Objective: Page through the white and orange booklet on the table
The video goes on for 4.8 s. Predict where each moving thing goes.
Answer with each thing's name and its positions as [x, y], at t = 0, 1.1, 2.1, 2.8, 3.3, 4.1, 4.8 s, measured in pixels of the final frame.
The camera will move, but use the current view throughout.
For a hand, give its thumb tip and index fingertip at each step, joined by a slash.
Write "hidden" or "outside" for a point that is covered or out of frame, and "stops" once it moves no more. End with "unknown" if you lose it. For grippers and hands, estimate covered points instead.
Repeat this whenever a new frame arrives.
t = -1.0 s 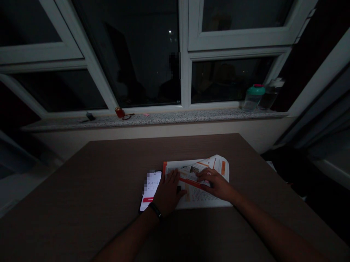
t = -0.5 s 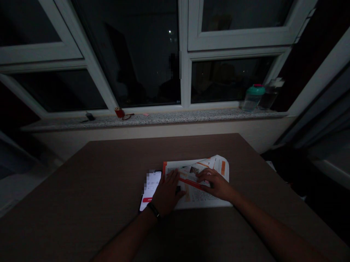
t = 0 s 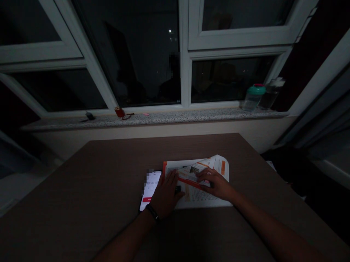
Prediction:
left hand: [182, 192]/[179, 174] [186, 198]/[182, 180] [183, 192]/[178, 177] [184, 192]/[179, 177] [183, 192]/[178, 176] [186, 194]/[181, 178] [186, 196]/[182, 179]

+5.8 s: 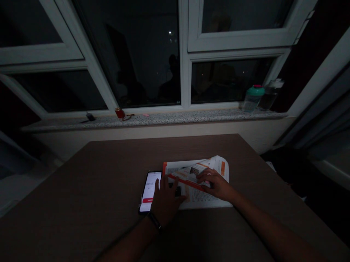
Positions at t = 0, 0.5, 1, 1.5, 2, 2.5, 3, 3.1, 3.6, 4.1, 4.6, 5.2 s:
left hand: [184, 195]/[178, 178] [187, 198]/[183, 182] [186, 196]/[180, 180] [185, 194]/[179, 179] [183, 192]/[177, 176] [182, 192]/[175, 176] [178, 187]/[172, 172] [177, 186]/[170, 171] [185, 196]/[181, 177] [181, 192]/[176, 177] [180, 192]/[174, 177] [185, 197]/[179, 179]

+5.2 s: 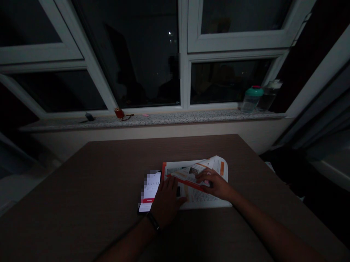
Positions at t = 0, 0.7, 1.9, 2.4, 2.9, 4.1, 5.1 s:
left hand: [184, 197]/[179, 180] [184, 195]/[181, 179] [186, 197]/[184, 179] stops

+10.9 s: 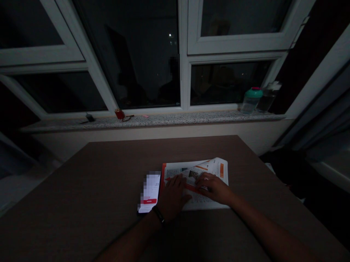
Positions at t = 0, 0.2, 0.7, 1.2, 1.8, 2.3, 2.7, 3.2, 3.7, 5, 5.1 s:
left hand: [189, 196]/[188, 180] [188, 194]/[186, 179] [189, 194]/[187, 180] [189, 192]/[188, 177] [188, 192]/[187, 178] [185, 191]/[184, 177] [186, 188]/[183, 174] [187, 191]/[185, 175] [189, 192]/[185, 175] [187, 191]/[184, 174] [185, 187]/[184, 173]
right hand: [200, 190]/[196, 190] [200, 189]/[196, 190] [201, 188]/[197, 189] [200, 189]/[197, 190] [200, 189]/[197, 190] [203, 187]/[197, 185] [201, 195]/[194, 193] [201, 186]/[196, 185] [202, 183]/[196, 180] [202, 185]/[197, 169] [202, 187]/[196, 171]

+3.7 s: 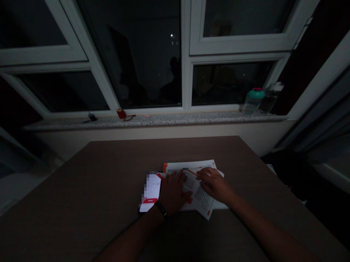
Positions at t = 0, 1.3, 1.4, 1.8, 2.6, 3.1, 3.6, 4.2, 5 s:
left hand: [189, 192]/[186, 175] [188, 191]/[185, 174] [186, 187]/[185, 173] [186, 183]/[186, 174] [188, 196]/[190, 177] [186, 190]/[188, 175] [187, 189]/[187, 174] [177, 187]/[184, 171] [183, 186]/[184, 170]
right hand: [203, 183]/[197, 180] [203, 185]/[198, 169] [203, 187]/[197, 171] [201, 189]/[196, 181] [204, 178]/[200, 179] [204, 179]/[201, 180] [203, 181]/[199, 180] [201, 181]/[198, 178] [200, 190]/[195, 177]

